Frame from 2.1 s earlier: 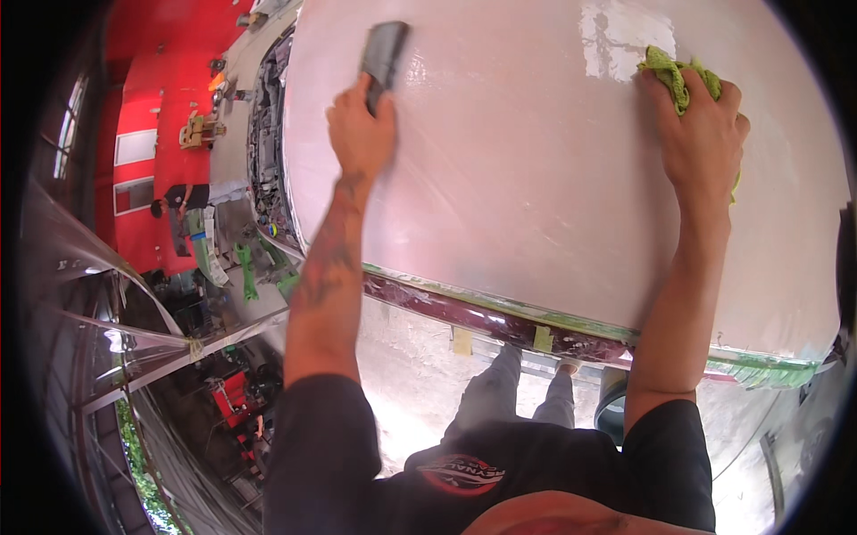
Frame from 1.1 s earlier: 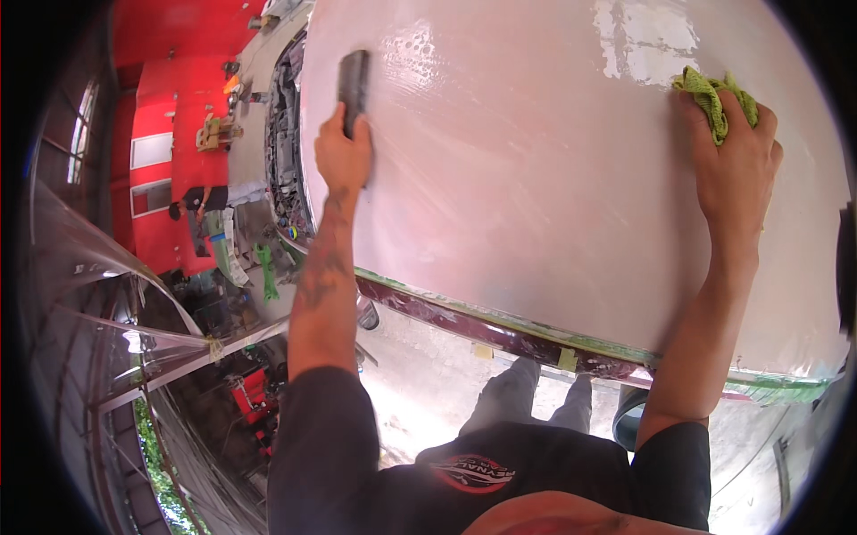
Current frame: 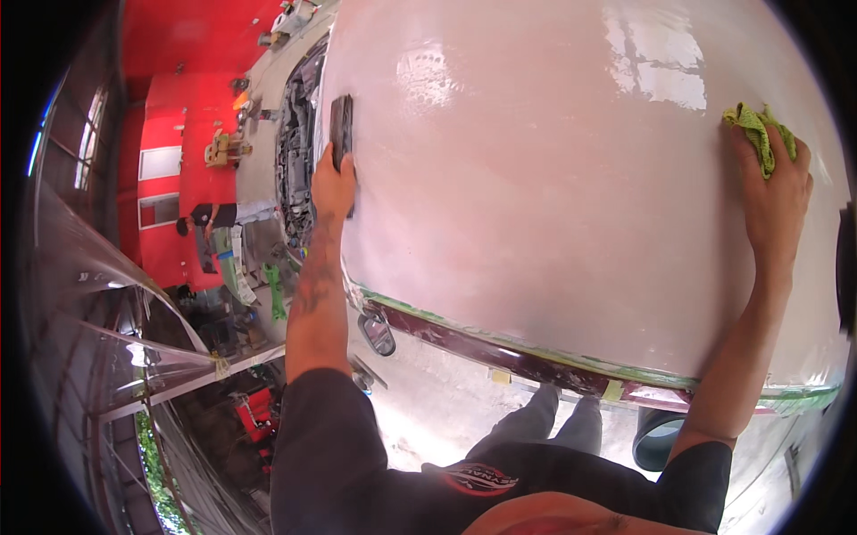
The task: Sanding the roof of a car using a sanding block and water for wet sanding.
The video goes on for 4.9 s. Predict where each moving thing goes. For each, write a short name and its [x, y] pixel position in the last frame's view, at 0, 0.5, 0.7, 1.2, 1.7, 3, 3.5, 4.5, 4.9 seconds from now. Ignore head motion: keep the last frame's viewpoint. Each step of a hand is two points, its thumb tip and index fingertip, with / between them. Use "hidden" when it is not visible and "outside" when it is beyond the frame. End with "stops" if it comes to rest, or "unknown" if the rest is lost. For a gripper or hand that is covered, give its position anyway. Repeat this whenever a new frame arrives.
dark sanding block with sandpaper: [341, 140] [342, 166] [382, 188] [389, 137] [429, 84] [464, 38] [474, 36] [539, 91] [591, 172]
lime green cloth: [762, 138] [769, 135] [780, 141] [766, 140] [755, 141] [745, 139] [749, 143] [752, 144] [754, 149]
left hand: [350, 152]/[332, 141] [349, 183]/[331, 171] [383, 212]/[361, 193] [401, 169]/[377, 148] [443, 120]/[414, 95] [473, 40]/[449, 21] [484, 49]/[452, 25] [541, 125]/[524, 76] [572, 200]/[572, 148]
right hand: [744, 136]/[764, 119] [752, 137]/[773, 120] [760, 142]/[780, 125] [744, 141]/[764, 129] [729, 134]/[750, 125] [717, 129]/[738, 125] [720, 129]/[741, 120] [723, 135]/[745, 125] [725, 143]/[746, 134]

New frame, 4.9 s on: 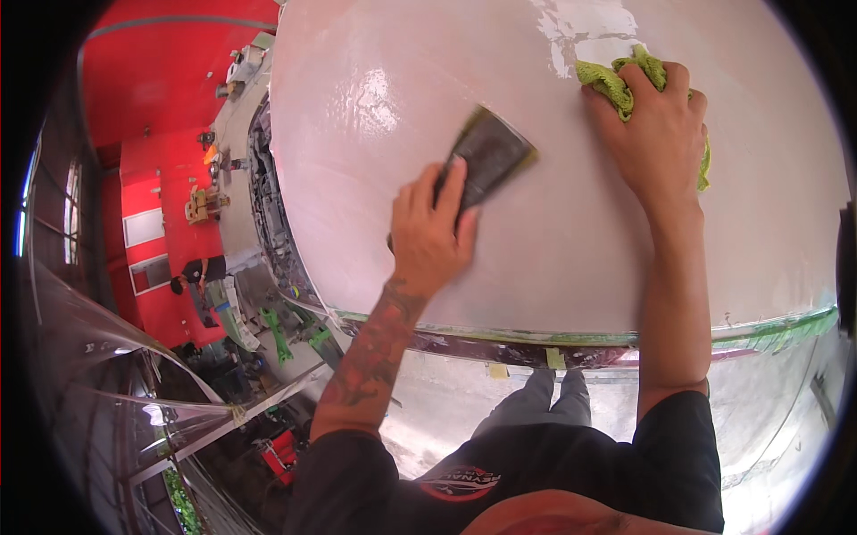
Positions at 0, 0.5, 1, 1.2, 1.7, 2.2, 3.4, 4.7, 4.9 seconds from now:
dark sanding block with sandpaper: [474, 171] [424, 124] [408, 87] [412, 84] [413, 146] [392, 184] [391, 120] [404, 174] [348, 87]
lime green cloth: [635, 90] [632, 89] [620, 83] [620, 85] [622, 87] [618, 87] [615, 90] [623, 94] [613, 86]
left hand: [464, 201]/[448, 157] [418, 160]/[405, 118] [415, 119]/[398, 82] [422, 110]/[402, 80] [421, 177]/[400, 141] [400, 217]/[380, 184] [394, 152]/[380, 114] [404, 205]/[392, 166] [352, 102]/[335, 77]
right hand: [597, 96]/[623, 78] [596, 93]/[621, 75] [583, 91]/[611, 75] [584, 89]/[610, 70] [588, 91]/[615, 71] [583, 91]/[611, 70] [579, 98]/[610, 85] [590, 102]/[622, 89] [575, 97]/[608, 86]

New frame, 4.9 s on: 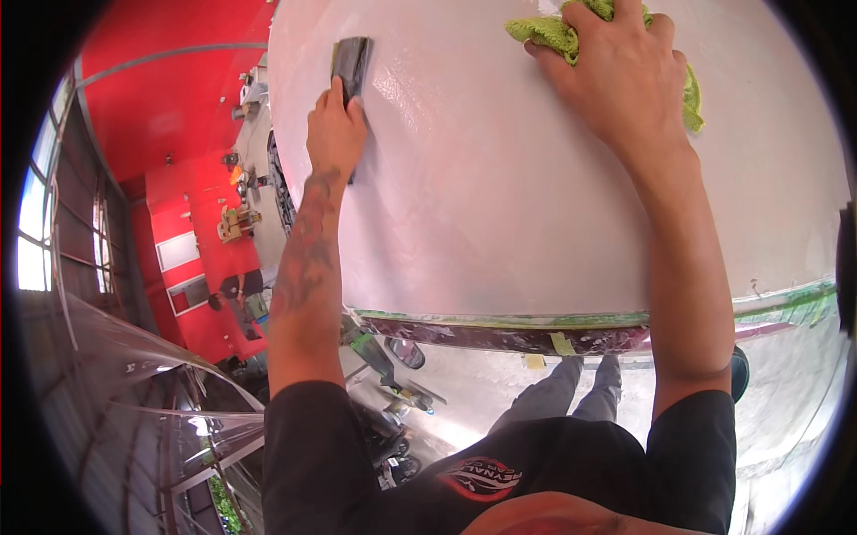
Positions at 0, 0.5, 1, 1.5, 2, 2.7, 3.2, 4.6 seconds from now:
dark sanding block with sandpaper: [349, 87] [366, 72] [449, 60] [444, 51] [464, 81] [355, 48] [351, 96] [404, 230]
lime green cloth: [593, 37] [595, 40] [604, 42] [604, 46] [600, 51] [570, 38] [582, 38] [585, 37]
left hand: [356, 100]/[337, 80] [374, 93]/[356, 68] [444, 95]/[429, 56] [434, 85]/[424, 45] [447, 116]/[441, 72] [359, 67]/[345, 46] [359, 116]/[341, 91] [406, 251]/[384, 221]
right hand: [554, 56]/[589, 39] [556, 57]/[589, 39] [551, 46]/[578, 25] [553, 52]/[579, 30] [550, 57]/[576, 37] [526, 51]/[563, 34] [540, 55]/[574, 38] [541, 49]/[569, 21]

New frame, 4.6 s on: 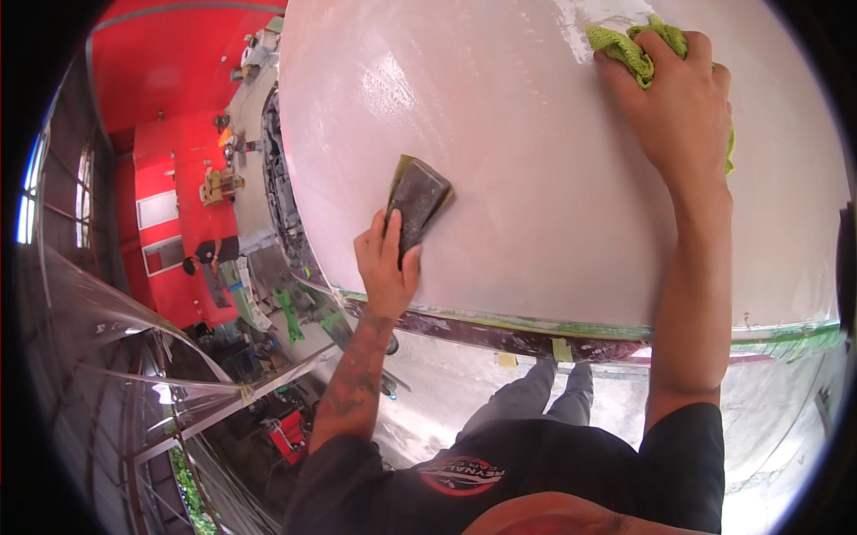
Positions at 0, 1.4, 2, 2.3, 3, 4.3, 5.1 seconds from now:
dark sanding block with sandpaper: [411, 217] [331, 171] [305, 150] [344, 163] [319, 119] [316, 139] [318, 182]
lime green cloth: [652, 62] [451, 129] [442, 151] [449, 147] [444, 156] [446, 154] [440, 150]
left hand: [410, 239]/[391, 204] [343, 188]/[325, 171] [312, 157]/[298, 146] [353, 189]/[334, 165] [325, 130]/[309, 112] [322, 151]/[307, 135] [328, 197]/[310, 178]
right hand: [609, 61]/[637, 41] [438, 157]/[434, 134] [429, 179]/[421, 155] [432, 175]/[426, 152] [422, 188]/[419, 165] [426, 189]/[424, 168] [427, 183]/[416, 157]

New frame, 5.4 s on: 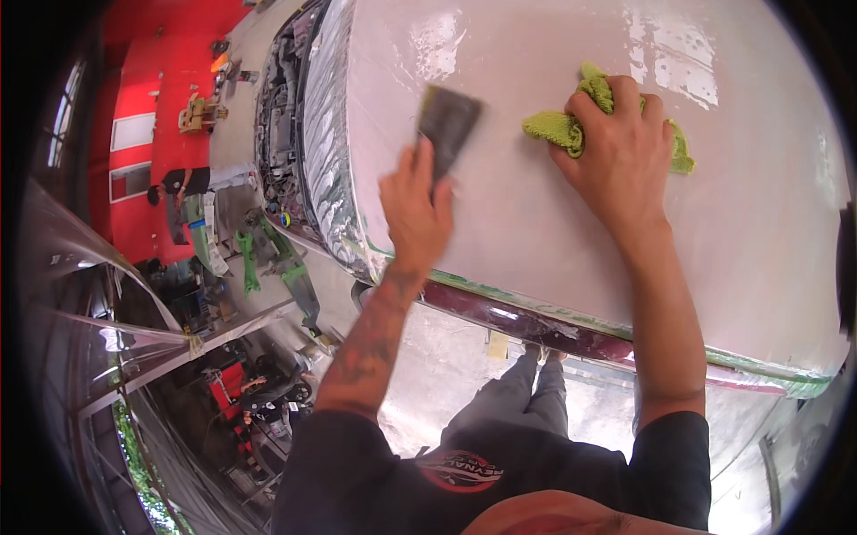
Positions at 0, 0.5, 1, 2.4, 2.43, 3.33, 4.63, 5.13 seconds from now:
dark sanding block with sandpaper: [441, 143] [364, 95] [356, 110] [344, 70] [352, 80] [352, 48] [442, 42] outside
lime green cloth: [600, 119] [586, 112] [585, 109] [585, 119] [589, 120] [579, 118] [584, 129] [581, 125]
left hand: [445, 185]/[423, 145] [381, 122]/[353, 104] [370, 142]/[346, 126] [353, 91]/[331, 78] [361, 107]/[338, 89] [366, 79]/[341, 61] [426, 65]/[413, 30] outside
right hand: [569, 141]/[580, 116] [550, 126]/[562, 96] [548, 126]/[559, 101] [552, 147]/[561, 117] [555, 146]/[565, 116] [542, 145]/[557, 117] [545, 151]/[547, 130] [550, 147]/[548, 129]

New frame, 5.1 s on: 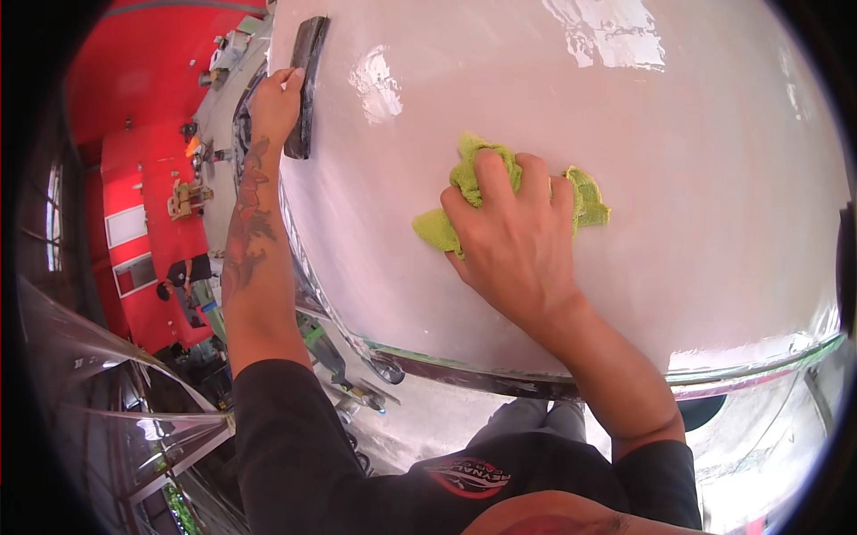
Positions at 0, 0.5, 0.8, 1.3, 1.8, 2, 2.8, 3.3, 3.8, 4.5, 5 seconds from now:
dark sanding block with sandpaper: [305, 83] [304, 74] [298, 72] [312, 95] [311, 87] [318, 81] [283, 94] [283, 98] [286, 121] [307, 76] [309, 44]
left hand: [308, 75]/[290, 70] [313, 74]/[288, 67] [311, 69]/[286, 67] [322, 104]/[298, 90] [327, 97]/[305, 77] [320, 91]/[297, 78] [291, 99]/[274, 88] [291, 102]/[276, 96] [297, 128]/[279, 115] [314, 87]/[292, 75] [322, 53]/[302, 43]
right hand: [471, 226]/[464, 210] [470, 217]/[462, 206] [463, 218]/[458, 206] [467, 232]/[461, 211] [469, 232]/[459, 211] [469, 241]/[462, 211] [471, 245]/[464, 212] [475, 246]/[469, 214] [472, 244]/[466, 213] [466, 242]/[461, 209] [463, 232]/[458, 205]

